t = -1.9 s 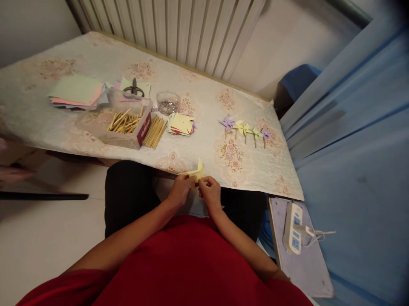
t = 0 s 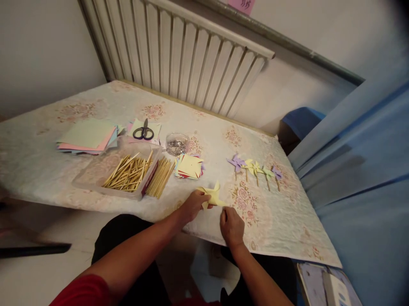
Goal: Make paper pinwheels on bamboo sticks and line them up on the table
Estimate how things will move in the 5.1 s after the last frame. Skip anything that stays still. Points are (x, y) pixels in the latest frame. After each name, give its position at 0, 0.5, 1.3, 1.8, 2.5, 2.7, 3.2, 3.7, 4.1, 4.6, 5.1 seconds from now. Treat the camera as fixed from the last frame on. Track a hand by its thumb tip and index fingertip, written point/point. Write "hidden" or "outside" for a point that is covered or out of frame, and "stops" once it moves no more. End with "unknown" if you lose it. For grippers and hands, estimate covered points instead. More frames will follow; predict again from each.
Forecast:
yellow paper pinwheel: (213, 196) (210, 193) (208, 191) (208, 190) (208, 192) (206, 192) (206, 193) (206, 189) (206, 185) stops
left hand: (213, 197)/(214, 196) (209, 193)/(211, 192) (207, 192)/(210, 190) (206, 191)/(209, 189) (205, 193)/(207, 191) (205, 193)/(207, 191) (205, 193)/(207, 192) (206, 190)/(207, 189) (205, 186)/(206, 185) stops
right hand: (226, 211)/(223, 212) (225, 212)/(222, 211) (224, 211)/(223, 210) (224, 212)/(223, 210) (181, 143)/(179, 145) (178, 146)/(178, 146) (177, 148)/(177, 148) (195, 141)/(194, 142) (228, 199)/(226, 202) (226, 205)/(223, 208) (225, 205)/(224, 208)

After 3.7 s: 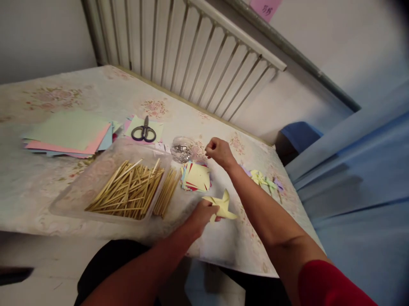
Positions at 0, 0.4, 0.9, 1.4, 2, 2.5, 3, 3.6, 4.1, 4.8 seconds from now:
yellow paper pinwheel: (222, 207) (223, 202) stops
small metal pin: (206, 156) hidden hidden hidden hidden (231, 205) (223, 205) hidden hidden hidden
right hand: (210, 150)/(208, 150) (240, 216)/(238, 219) (238, 223)/(235, 226) (236, 222)/(234, 225) (237, 223)/(234, 225) (234, 206)/(231, 208) (227, 205)/(225, 209) stops

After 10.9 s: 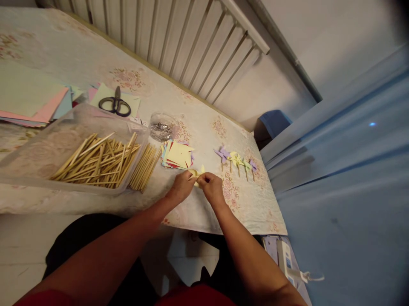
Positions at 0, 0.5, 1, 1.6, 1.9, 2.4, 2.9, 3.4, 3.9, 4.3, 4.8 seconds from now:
left hand: (195, 177)/(195, 180) (195, 177)/(195, 180) (197, 178)/(197, 179) (196, 179)/(196, 179) (196, 181)/(197, 180) (197, 181)/(197, 181) (199, 183)/(198, 184) (203, 185)/(201, 183) (201, 182)/(201, 177) stops
right hand: (200, 179)/(199, 183) (200, 178)/(200, 182) (199, 179)/(203, 181) (198, 181)/(198, 178) (199, 182)/(198, 179) (198, 182)/(198, 181) (200, 184)/(199, 181) (199, 184)/(198, 182) (212, 178)/(210, 180) (208, 192)/(204, 189) (208, 190)/(204, 188)

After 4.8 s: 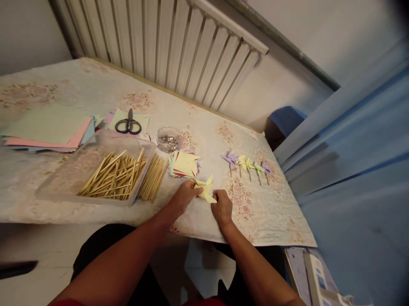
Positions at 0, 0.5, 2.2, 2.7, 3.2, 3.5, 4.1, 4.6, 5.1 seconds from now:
yellow paper pinwheel: (207, 190) (205, 189) (200, 228) (198, 226) (196, 241) (188, 286) outside outside outside
bamboo stick: hidden hidden hidden (161, 185) (163, 195) (165, 202) (217, 233) (241, 242) (245, 244)
left hand: (205, 190)/(203, 187) (204, 189)/(202, 186) (200, 225)/(197, 218) (198, 222)/(196, 216) (196, 239)/(192, 232) (187, 282)/(181, 270) outside outside outside

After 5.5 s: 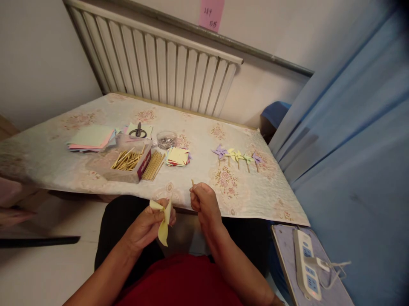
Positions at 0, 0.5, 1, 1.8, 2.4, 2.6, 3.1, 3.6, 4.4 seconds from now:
yellow paper pinwheel: (164, 219) (163, 218) (163, 218) (164, 218) (170, 205) (172, 201) (176, 197) stops
bamboo stick: (193, 187) (193, 187) (194, 188) (193, 188) (191, 190) (191, 192) (189, 195) (183, 203) (181, 204)
right hand: (193, 188)/(194, 192) (192, 187)/(194, 193) (194, 185)/(194, 192) (192, 188)/(191, 189) (190, 189)/(189, 189) (191, 189)/(189, 190) (189, 192)/(186, 192) (181, 198)/(176, 192) (178, 199)/(175, 191)

